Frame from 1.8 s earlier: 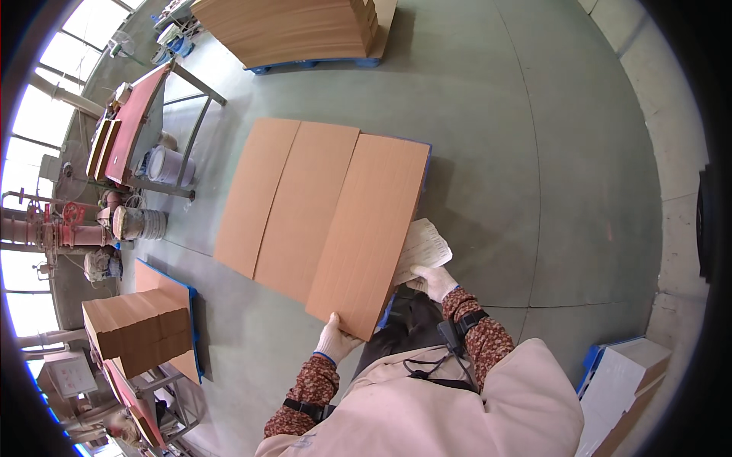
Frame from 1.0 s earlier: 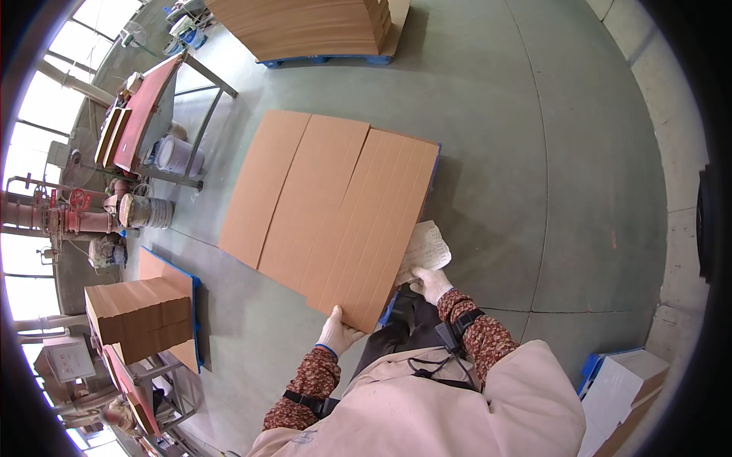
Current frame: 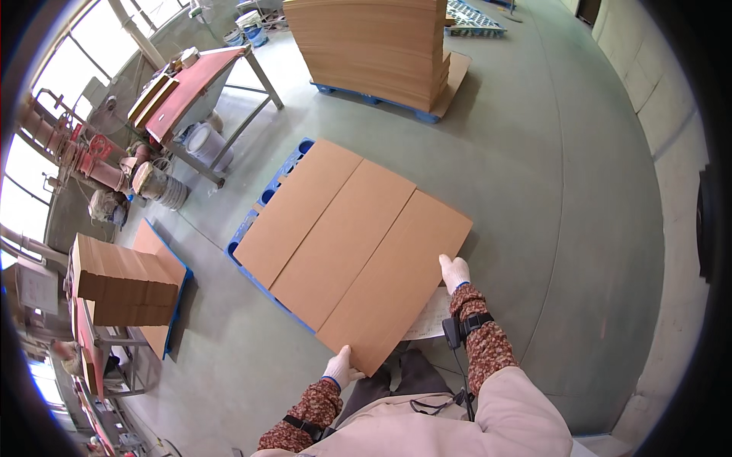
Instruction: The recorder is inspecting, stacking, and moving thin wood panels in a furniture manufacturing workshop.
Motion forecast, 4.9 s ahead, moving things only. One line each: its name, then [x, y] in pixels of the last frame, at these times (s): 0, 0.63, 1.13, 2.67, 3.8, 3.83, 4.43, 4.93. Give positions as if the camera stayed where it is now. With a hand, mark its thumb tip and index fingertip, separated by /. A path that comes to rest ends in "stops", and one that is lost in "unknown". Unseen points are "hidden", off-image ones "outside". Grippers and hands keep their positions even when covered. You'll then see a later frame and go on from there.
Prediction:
thin brown wood panel: [297, 211] [297, 211] [297, 211] [297, 211] [297, 211] [297, 211] [299, 217] [280, 205]
left hand: [346, 346]/[354, 352] [361, 359]/[360, 356] [368, 350]/[366, 346] [260, 375]/[269, 376] [213, 267]/[221, 264] [220, 265]/[229, 262] [271, 249]/[275, 247] [250, 234]/[256, 235]
right hand: [440, 254]/[447, 266] [446, 251]/[449, 268] [458, 245]/[460, 251] [374, 321]/[391, 308] [295, 281]/[313, 280] [295, 282]/[314, 281] [303, 294]/[317, 295] [316, 302]/[323, 304]

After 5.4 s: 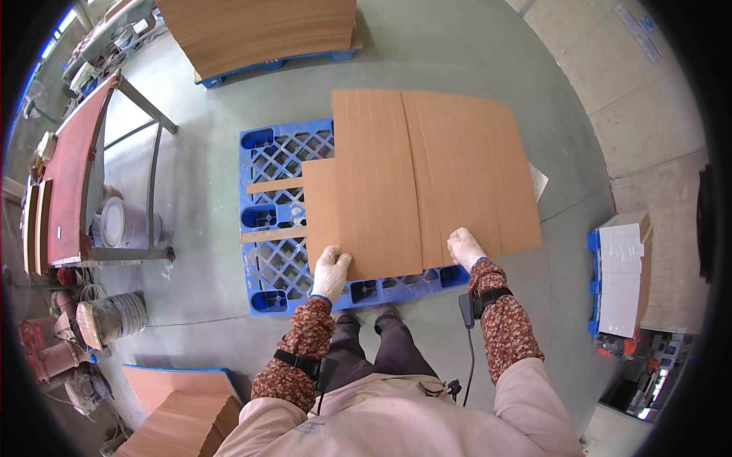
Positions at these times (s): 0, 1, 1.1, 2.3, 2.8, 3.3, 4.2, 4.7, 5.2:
thin brown wood panel: [376, 181] [318, 184] [310, 184] [339, 212] [348, 213] [328, 212] stops
left hand: [349, 255]/[349, 251] [283, 264]/[287, 255] [277, 266]/[281, 257] [322, 268]/[321, 265] [328, 265]/[328, 268] [355, 228]/[345, 223] [384, 217]/[363, 203] [270, 401]/[272, 403] [255, 428]/[261, 426]
right hand: [450, 240]/[452, 241] [443, 245]/[458, 240] [444, 245]/[459, 240] [484, 260]/[491, 257] [485, 261]/[494, 261] [465, 257]/[482, 255] [449, 239]/[463, 235] [410, 256]/[413, 249] [304, 358]/[307, 357]

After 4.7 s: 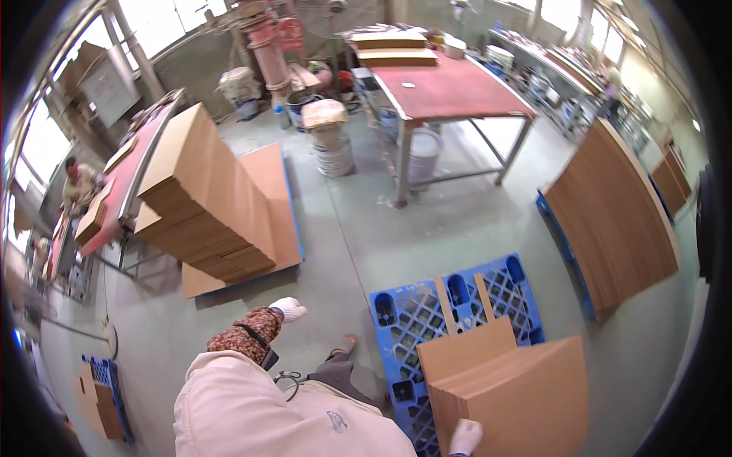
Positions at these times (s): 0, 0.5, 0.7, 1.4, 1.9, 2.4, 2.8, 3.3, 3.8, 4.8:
bundle of light tan wood panels: [169, 149] [169, 149] [169, 149] [169, 149] [169, 149] [188, 140] [188, 153] [191, 151] [194, 155] [191, 133]
left hand: [305, 313]/[297, 313] [264, 290]/[262, 294] [248, 272]/[248, 277] [171, 275]/[177, 280] [147, 231]/[155, 231] [155, 226]/[163, 231] [157, 221]/[167, 223] [157, 222]/[167, 226] [159, 219]/[169, 225] [151, 215]/[152, 225]
right hand: [462, 420]/[465, 421] [359, 348]/[357, 350] [349, 325]/[347, 328] [347, 259]/[351, 264] [326, 215]/[331, 220] [240, 131]/[245, 134] [209, 123]/[217, 132] [215, 120]/[225, 129] [220, 120]/[226, 125] [224, 130]/[238, 145]

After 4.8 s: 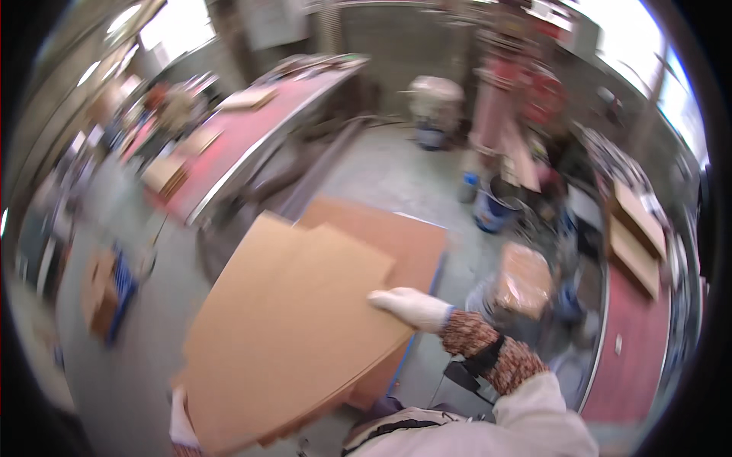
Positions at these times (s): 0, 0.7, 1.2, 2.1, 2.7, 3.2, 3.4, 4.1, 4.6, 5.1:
bundle of light tan wood panels: [292, 337] [466, 359] [582, 369] [601, 374] [609, 370] [609, 372] [613, 370] [614, 352] [622, 349] [614, 355]
small white sanding block: [619, 344] [619, 344] [619, 344] [622, 367] [622, 383] [597, 406] [602, 400] [613, 381] [611, 377] [614, 367]
left hand: [192, 396]/[194, 382] [261, 331]/[259, 319] [535, 321]/[524, 326] [563, 357]/[553, 353] [585, 348]/[568, 349] [578, 346]/[561, 352] [581, 343]/[565, 348] [587, 321]/[574, 313] [631, 334]/[625, 333] [631, 341]/[625, 335]
right hand: [371, 295]/[381, 313] [512, 351]/[493, 354] [614, 394]/[605, 397] [598, 347]/[605, 348] [613, 389]/[612, 395] [590, 412]/[588, 412] [595, 409]/[593, 406] [606, 387]/[604, 385] [605, 384]/[602, 383] [609, 369]/[602, 372]

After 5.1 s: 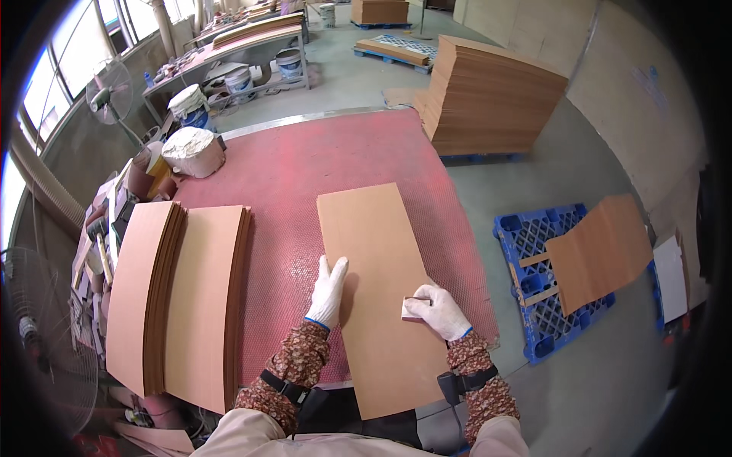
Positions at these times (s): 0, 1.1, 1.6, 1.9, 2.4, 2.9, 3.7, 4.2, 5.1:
bundle of light tan wood panels: [379, 295] [387, 282] [388, 281] [388, 278] [388, 282] [388, 290] [379, 298] [393, 275] [395, 278]
small white sanding block: [413, 308] [462, 344] [466, 339] [463, 334] [459, 341] [458, 345] [452, 342] [481, 329] [476, 348]
left hand: [346, 260]/[325, 256] [386, 349]/[357, 327] [394, 345]/[361, 323] [386, 337]/[363, 320] [384, 342]/[364, 323] [379, 359]/[357, 334] [366, 371]/[356, 339] [385, 359]/[361, 328] [388, 371]/[369, 336]
right hand: [408, 302]/[411, 307] [473, 328]/[461, 326] [480, 321]/[467, 316] [476, 320]/[463, 315] [473, 327]/[459, 320] [470, 335]/[459, 327] [464, 333]/[454, 327] [490, 322]/[482, 307] [489, 333]/[478, 326]

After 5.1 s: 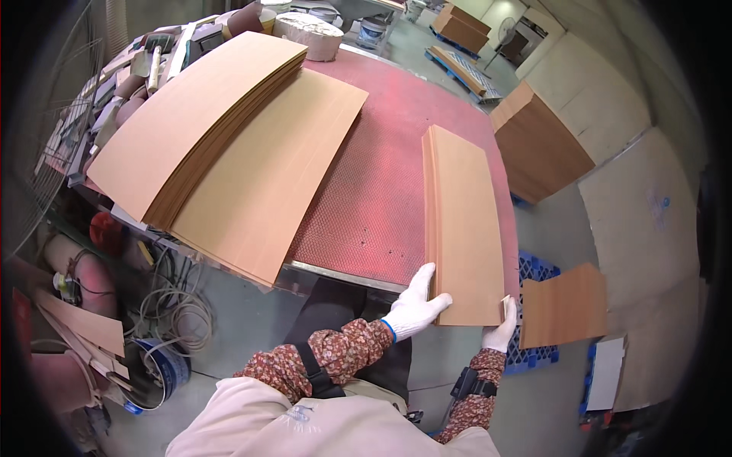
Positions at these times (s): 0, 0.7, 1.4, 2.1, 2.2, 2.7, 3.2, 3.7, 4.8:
small white sanding block: [504, 307] [495, 302] [492, 306] [491, 331] [491, 330] [487, 329] [489, 245] [480, 167] [489, 220]
left hand: [447, 299]/[426, 266] [440, 291]/[419, 256] [433, 260]/[414, 229] [433, 257]/[420, 224] [434, 255]/[420, 222] [431, 247]/[419, 213] [431, 255]/[418, 222] [436, 265]/[420, 230] [433, 257]/[421, 224]
right hand: [513, 300]/[504, 293] [505, 297]/[498, 301] [490, 308]/[494, 309] [491, 328]/[493, 334] [490, 328]/[492, 333] [487, 329]/[490, 334] [486, 245]/[490, 253] [482, 163]/[485, 171] [488, 218]/[490, 228]

